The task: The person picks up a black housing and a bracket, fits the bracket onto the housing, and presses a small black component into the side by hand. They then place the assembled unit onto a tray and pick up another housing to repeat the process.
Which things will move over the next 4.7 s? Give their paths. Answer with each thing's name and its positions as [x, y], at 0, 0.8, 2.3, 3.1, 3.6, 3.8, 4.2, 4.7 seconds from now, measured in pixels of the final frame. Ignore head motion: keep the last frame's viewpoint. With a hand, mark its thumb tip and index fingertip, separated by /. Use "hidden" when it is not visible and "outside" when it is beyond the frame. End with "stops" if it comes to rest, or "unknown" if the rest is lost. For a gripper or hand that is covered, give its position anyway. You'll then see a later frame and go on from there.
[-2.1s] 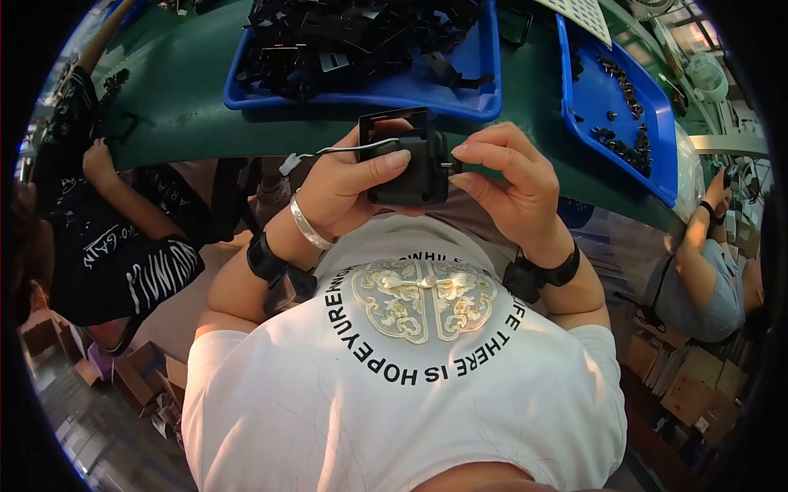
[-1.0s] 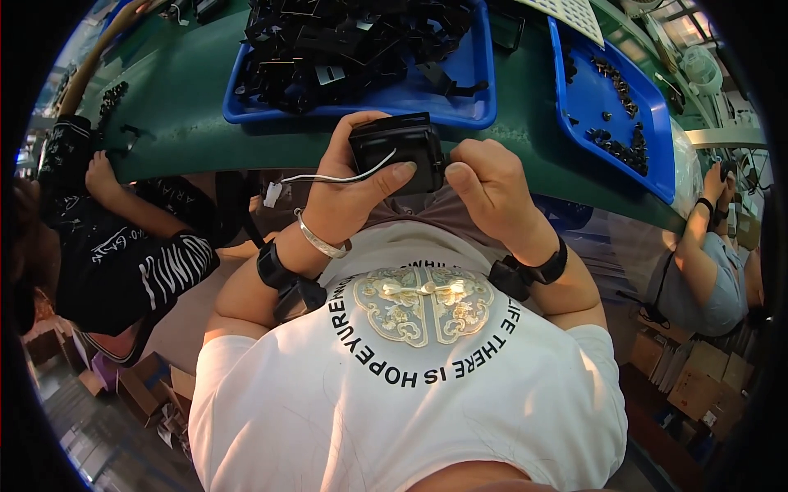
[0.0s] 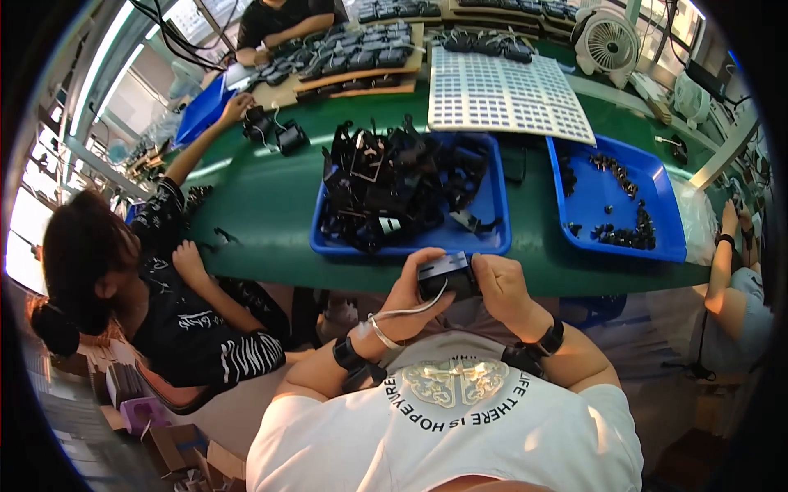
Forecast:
black housing with bracket and wire: [446, 276] [441, 256] [430, 253] [441, 254] [446, 242] [438, 238] [441, 243] [449, 264]
left hand: [455, 296]/[441, 257] [451, 270]/[437, 242] [436, 268]/[424, 235] [447, 269]/[434, 237] [454, 253]/[436, 226] [451, 249]/[432, 225] [454, 259]/[433, 229] [451, 278]/[440, 244]
right hand: [472, 259]/[478, 283] [472, 291]/[478, 244] [463, 290]/[468, 237] [479, 289]/[475, 227] [493, 262]/[484, 214] [491, 260]/[481, 211] [485, 294]/[475, 236] [508, 268]/[494, 237]

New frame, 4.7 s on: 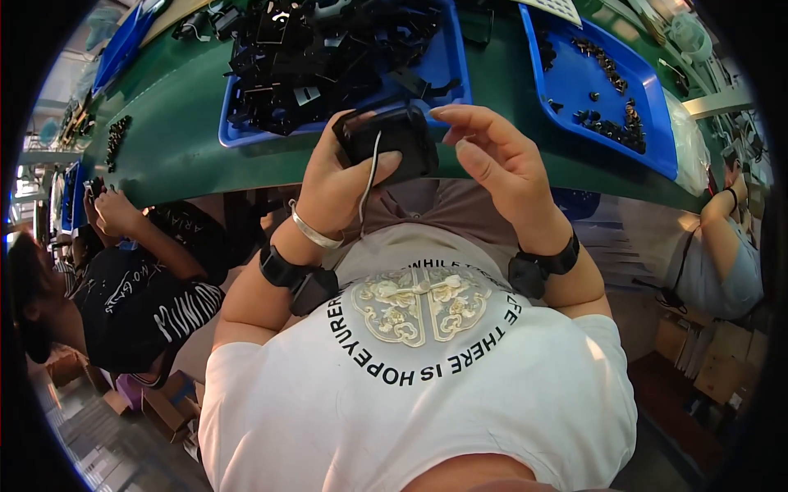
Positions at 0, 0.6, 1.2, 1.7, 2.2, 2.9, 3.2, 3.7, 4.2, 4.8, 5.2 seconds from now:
black housing with bracket and wire: [389, 143] [397, 165] [409, 167] [405, 170] [406, 172] [421, 169] [406, 167] [515, 79] [633, 55] [617, 21] [618, 28]
left hand: [392, 159]/[376, 120] [412, 173]/[397, 136] [420, 181]/[399, 134] [420, 181]/[402, 138] [416, 182]/[397, 136] [377, 157]/[398, 147] [364, 153]/[390, 150] [432, 133]/[444, 104] [402, 220]/[425, 188] [404, 220]/[418, 196] [405, 217]/[420, 200]
right hand: [470, 141]/[448, 104] [451, 155]/[431, 133] [456, 148]/[437, 128] [451, 153]/[432, 130] [450, 155]/[432, 133] [466, 157]/[451, 127] [460, 155]/[437, 133] [554, 84]/[528, 65] [646, 77]/[643, 56] [624, 27]/[618, 32] [629, 27]/[629, 31]

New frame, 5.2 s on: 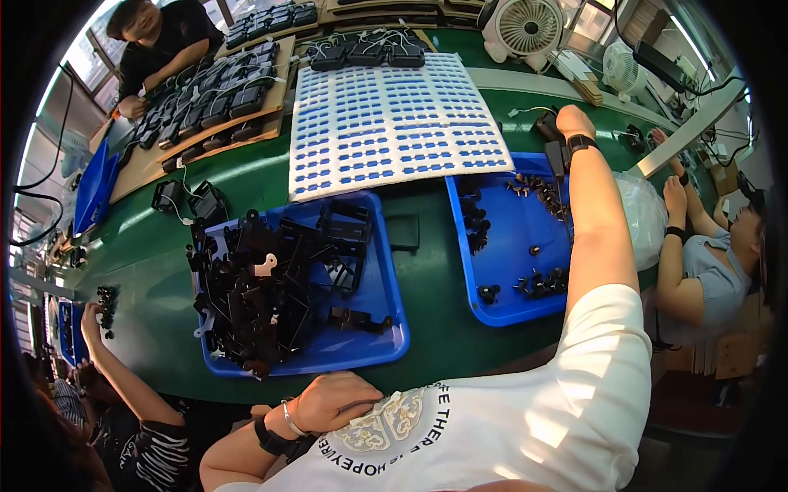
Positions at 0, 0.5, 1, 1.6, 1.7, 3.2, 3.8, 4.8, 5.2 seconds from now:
black housing with white wire: [405, 57] [402, 57] [419, 60] [348, 419] [347, 419] [336, 417] [340, 413] [339, 408] [349, 402]
black U-shaped metal bracket: [358, 320] [358, 320] [358, 320] [358, 320] [358, 320] [372, 315] [378, 346] [376, 428] [388, 411]
left hand: [371, 408]/[379, 397] [370, 408]/[379, 398] [375, 410]/[384, 397] [359, 460]/[341, 356] [355, 458]/[339, 355] [331, 422]/[339, 375] [328, 419]/[341, 373] [357, 418]/[332, 371] [356, 400]/[344, 364]
right hand: [561, 111]/[561, 115] [390, 55]/[414, 45] [423, 72]/[445, 42] [368, 427]/[331, 396] [366, 428]/[331, 395] [395, 317]/[395, 311] [435, 269]/[432, 251] [388, 407]/[363, 405] [387, 389]/[367, 384]

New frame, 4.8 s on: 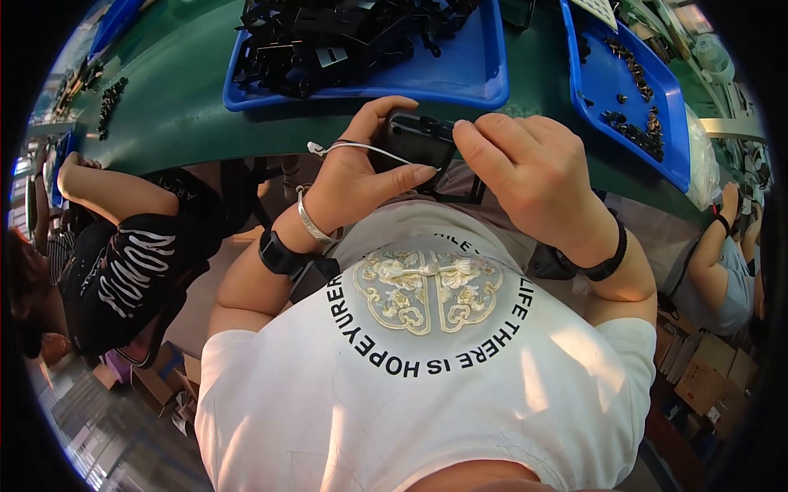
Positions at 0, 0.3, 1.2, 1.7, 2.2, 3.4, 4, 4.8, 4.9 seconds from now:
black housing with white wire: [415, 148] [426, 150] [404, 127] [405, 144] [403, 145] [403, 149] [413, 147] [403, 132] [404, 134]
black U-shaped metal bracket: [458, 191] [466, 182] [426, 174] [410, 192] [409, 205] [411, 203] [427, 191] [417, 180] [418, 181]
small black thumb screw: hidden hidden hidden hidden [573, 141] [452, 148] [462, 146] [453, 130] [451, 133]
left hand: [432, 173]/[415, 102] [436, 149]/[417, 117] [410, 141]/[389, 90] [411, 160]/[398, 101] [400, 172]/[389, 96] [423, 166]/[404, 108] [435, 169]/[410, 107] [424, 154]/[402, 96] [425, 157]/[403, 96]
right hand: [489, 157]/[467, 132] [481, 143]/[461, 125] [477, 139]/[477, 117] [607, 91]/[610, 89] [587, 149]/[579, 135] [457, 158]/[459, 139] [465, 116]/[454, 152] [460, 123]/[459, 121] [458, 125]/[458, 123]

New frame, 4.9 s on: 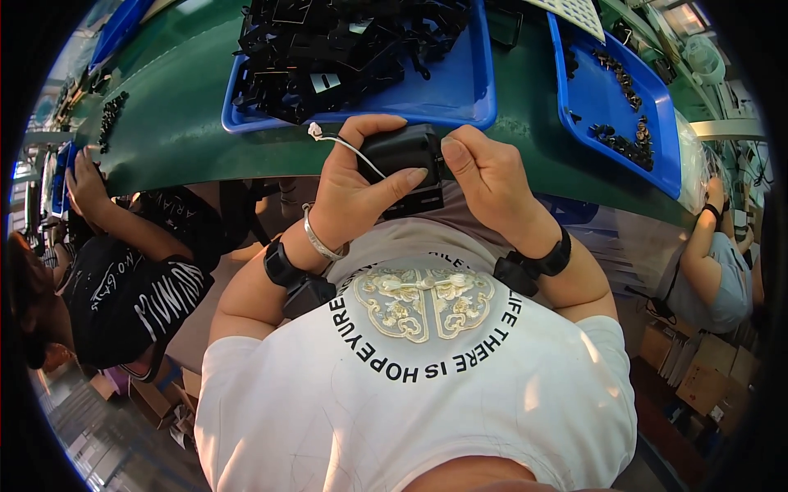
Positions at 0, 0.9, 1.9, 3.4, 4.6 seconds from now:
black housing with white wire: [400, 160] [406, 159] [384, 133] [376, 123] [377, 123]
black U-shaped metal bracket: [414, 202] [419, 202] [414, 170] [407, 158] [392, 172]
small black thumb screw: [443, 157] hidden [423, 121] [415, 121] hidden
left hand: [420, 180]/[399, 124] [423, 177]/[400, 122] [404, 149]/[372, 106] [391, 138]/[360, 102] [394, 136]/[359, 103]
right hand: [449, 150]/[450, 147] [445, 147]/[448, 149] [447, 191]/[434, 122] [469, 168]/[436, 109] [409, 213]/[385, 138]

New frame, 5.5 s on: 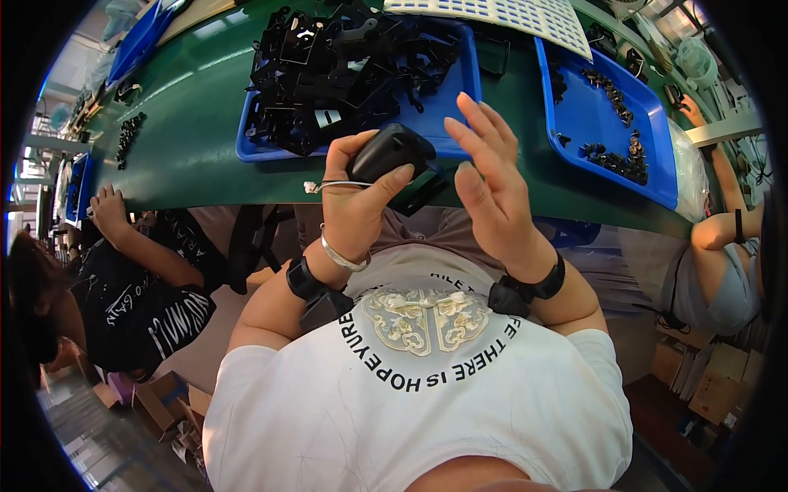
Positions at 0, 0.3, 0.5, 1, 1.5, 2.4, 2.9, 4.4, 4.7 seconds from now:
black housing with white wire: [393, 155] [392, 152] [392, 157] [406, 168] [396, 163] [428, 226] [413, 225] [410, 195] [412, 190]
black U-shaped metal bracket: [420, 194] [414, 204] [413, 210] [424, 214] [405, 205] [439, 199] [409, 196] [399, 162] [410, 161]
small black thumb screw: hidden hidden hidden hidden hidden hidden [616, 118] [445, 194] [451, 197]
left hand: [409, 170]/[378, 137] [412, 168]/[381, 134] [413, 174]/[382, 139] [413, 174]/[395, 145] [404, 171]/[379, 133] [428, 236]/[433, 185] [408, 222]/[420, 186] [406, 185]/[405, 161] [419, 193]/[406, 162]
right hand: [451, 178]/[444, 131] [433, 197]/[434, 145] [440, 193]/[443, 144] [443, 177]/[445, 156] [445, 170]/[457, 134] [610, 115]/[611, 107] [616, 126]/[618, 118] [450, 201]/[452, 184] [453, 193]/[463, 189]

